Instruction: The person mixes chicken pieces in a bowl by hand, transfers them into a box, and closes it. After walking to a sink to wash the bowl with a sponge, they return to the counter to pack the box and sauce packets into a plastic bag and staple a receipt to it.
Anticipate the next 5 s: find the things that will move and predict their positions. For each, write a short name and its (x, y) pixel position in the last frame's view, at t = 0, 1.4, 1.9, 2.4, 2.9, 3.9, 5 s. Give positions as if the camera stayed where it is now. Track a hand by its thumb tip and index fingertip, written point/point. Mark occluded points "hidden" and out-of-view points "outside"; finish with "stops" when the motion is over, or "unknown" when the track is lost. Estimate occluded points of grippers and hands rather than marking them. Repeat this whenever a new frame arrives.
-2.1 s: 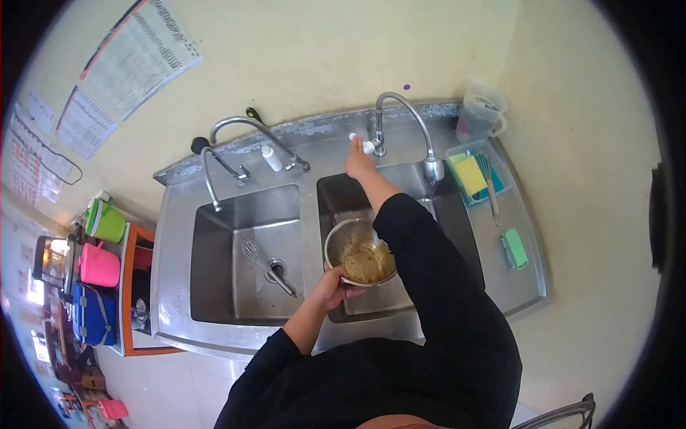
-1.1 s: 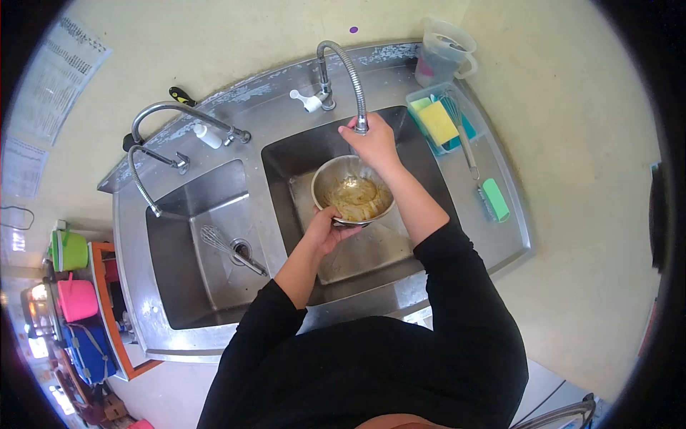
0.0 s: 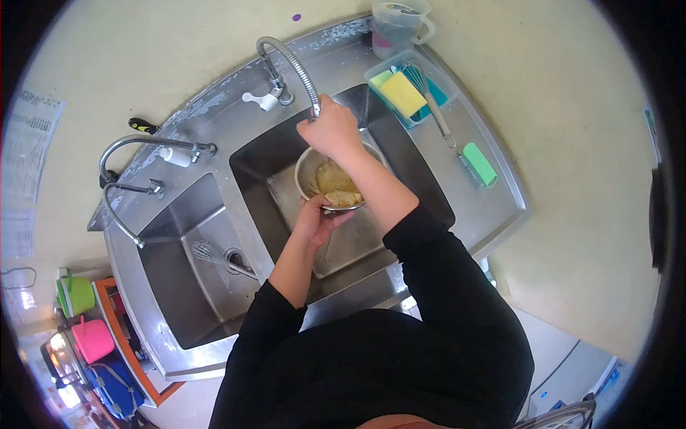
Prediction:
stainless steel mixing bowl: (337, 177) (345, 188) (357, 200) (363, 222) (349, 222) (338, 223) (316, 209)
yellow dish sponge: (402, 93) (398, 95) (377, 131) (339, 211) (339, 220) (318, 231) (311, 237)
flexible chrome spray faucet: (316, 112) (330, 125) stops
left hand: (330, 200)/(336, 187) (330, 211)/(342, 202) (344, 226)/(333, 208) (349, 244)/(338, 227) (336, 249)/(322, 230) (329, 252)/(308, 227) (312, 242)/(285, 216)
right hand: (308, 121)/(320, 114) (405, 103)/(408, 90) (381, 130)/(394, 100) (344, 226)/(342, 209) (349, 224)/(346, 215) (323, 245)/(316, 227) (318, 247)/(308, 233)

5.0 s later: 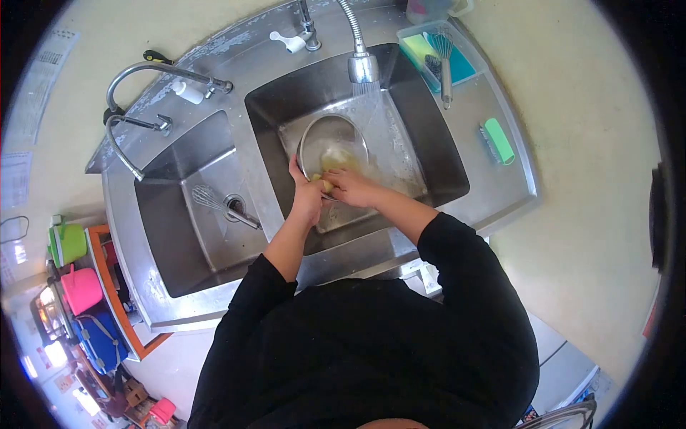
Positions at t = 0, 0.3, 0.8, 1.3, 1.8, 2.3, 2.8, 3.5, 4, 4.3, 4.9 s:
stainless steel mixing bowl: (333, 153) (344, 161) (352, 166) (349, 161) (364, 148) (343, 140) (339, 131) (354, 152) (380, 155) (381, 139) (353, 156)
yellow dish sponge: (324, 182) (333, 186) (328, 173) (356, 179) (448, 49) (466, 55) stops
left hand: (325, 187)/(298, 158) (334, 190)/(309, 165) (335, 193)/(324, 169) (336, 184)/(327, 163) (346, 168)/(327, 142) (341, 159)/(311, 144) (325, 159)/(303, 124) (335, 173)/(326, 160) (356, 170)/(357, 174) (353, 160)/(357, 148) (344, 176)/(336, 163)
right hand: (330, 193)/(321, 178) (330, 191)/(329, 191) (328, 183)/(324, 171) (373, 184)/(376, 182) (441, 61)/(445, 58) (379, 114)/(363, 103) (384, 103)/(393, 86) (391, 157)/(393, 147) (413, 148)/(408, 119) (424, 127)/(418, 95) (355, 184)/(355, 171)

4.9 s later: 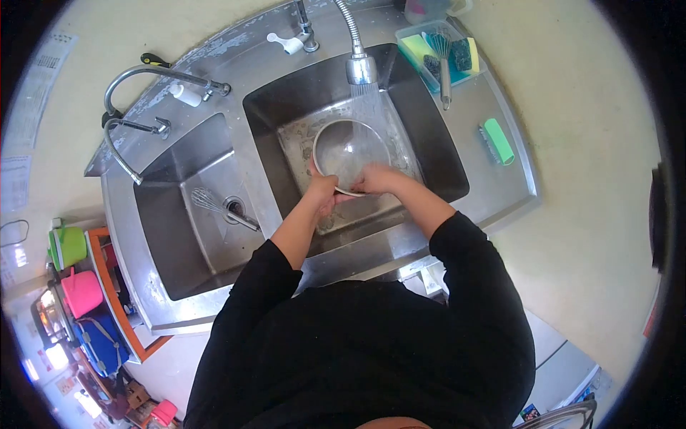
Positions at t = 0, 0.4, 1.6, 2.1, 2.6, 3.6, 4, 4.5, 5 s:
stainless steel mixing bowl: (352, 158) (370, 170) (354, 153) (365, 149) (341, 138) (320, 147) (263, 140) (191, 232) (167, 352)
left hand: (343, 178)/(334, 165) (350, 192)/(349, 175) (346, 179)/(325, 157) (356, 169)/(346, 153) (346, 160)/(316, 152) (312, 169)/(328, 134) (238, 169)/(211, 146) (174, 271)/(187, 255) (171, 357)/(163, 345)
right hand: (354, 186)/(354, 173) (343, 157)/(342, 150) (377, 131)/(363, 132) (361, 75)/(373, 54) (369, 119)/(357, 111) (278, 55)/(281, 54) (363, 203)/(361, 188) (316, 189)/(319, 171) (191, 360)/(185, 340)

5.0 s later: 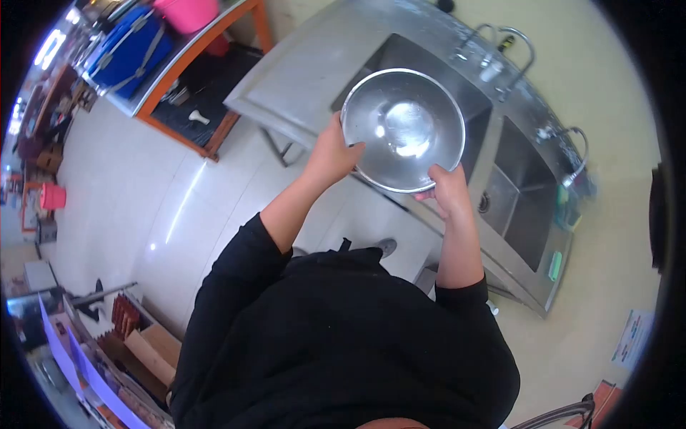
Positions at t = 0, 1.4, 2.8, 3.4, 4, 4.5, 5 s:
stainless steel mixing bowl: (403, 130) (252, 47) (165, 114) (165, 114) hidden hidden hidden
sliding glass door of food warmer: hidden hidden hidden (94, 25) (94, 25) (96, 25) (109, 23)
left hand: (364, 134)/(348, 117) (142, 227)/(160, 237) (119, 178)/(117, 188) (88, 163)/(92, 170) (73, 154)/(75, 158) (69, 120)/(71, 120) (76, 113)/(78, 112)
right hand: (427, 169)/(427, 151) (272, 50)/(280, 44) (173, 128)/(173, 134) (114, 131)/(122, 135) (85, 31)/(87, 30) (93, 24)/(93, 24) (89, 24)/(92, 24)

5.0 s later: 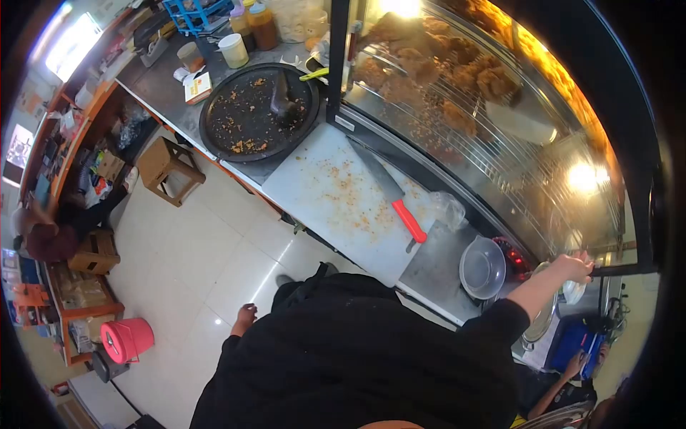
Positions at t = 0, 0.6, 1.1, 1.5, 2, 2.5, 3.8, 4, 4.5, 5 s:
sliding glass door of food warmer: (514, 182) (496, 154) (496, 154) hidden hidden hidden hidden hidden hidden hidden
strip of printed order labels: hidden (192, 77) (192, 77) (192, 77) (192, 77) (190, 78) (136, 60) stops
left hand: (259, 308)/(258, 301) (199, 266)/(204, 267) (154, 218)/(158, 223) (140, 156)/(144, 160) (154, 74)/(159, 76) (168, 56)/(173, 49) (130, 57)/(138, 53) stops
right hand: (593, 262)/(591, 265) (234, 213)/(233, 216) (253, 213)/(253, 221) (200, 149)/(193, 154) (168, 81)/(171, 84) (193, 76)/(200, 73) (135, 70)/(136, 62) stops

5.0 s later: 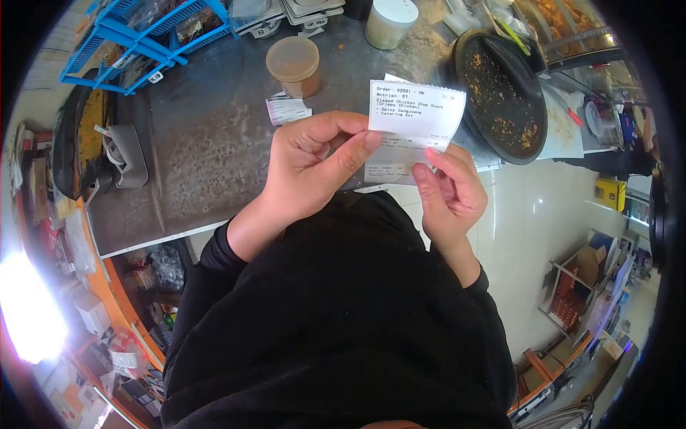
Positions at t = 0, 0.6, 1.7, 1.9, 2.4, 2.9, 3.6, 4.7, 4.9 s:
strip of printed order labels: (405, 148) (389, 144) (338, 157) (330, 146) (314, 117) (225, 105) (198, 111) (217, 129) (217, 129)
single white order sticker: (416, 108) (400, 110) (438, 87) (406, 96) stops
left hand: (373, 139)/(381, 134) (374, 147)/(377, 137) (327, 160)/(326, 155) (321, 149)/(318, 142) (293, 127)/(291, 97) (191, 91)/(222, 91) (189, 102)/(207, 109) (188, 122)/(176, 116) (139, 102)/(128, 95)
right hand: (415, 171)/(423, 151) (405, 149)/(413, 133) (444, 94)/(446, 88) (399, 110)/(402, 103) (341, 96)/(337, 81) (240, 99)/(236, 73) (204, 102)/(199, 99) unknown

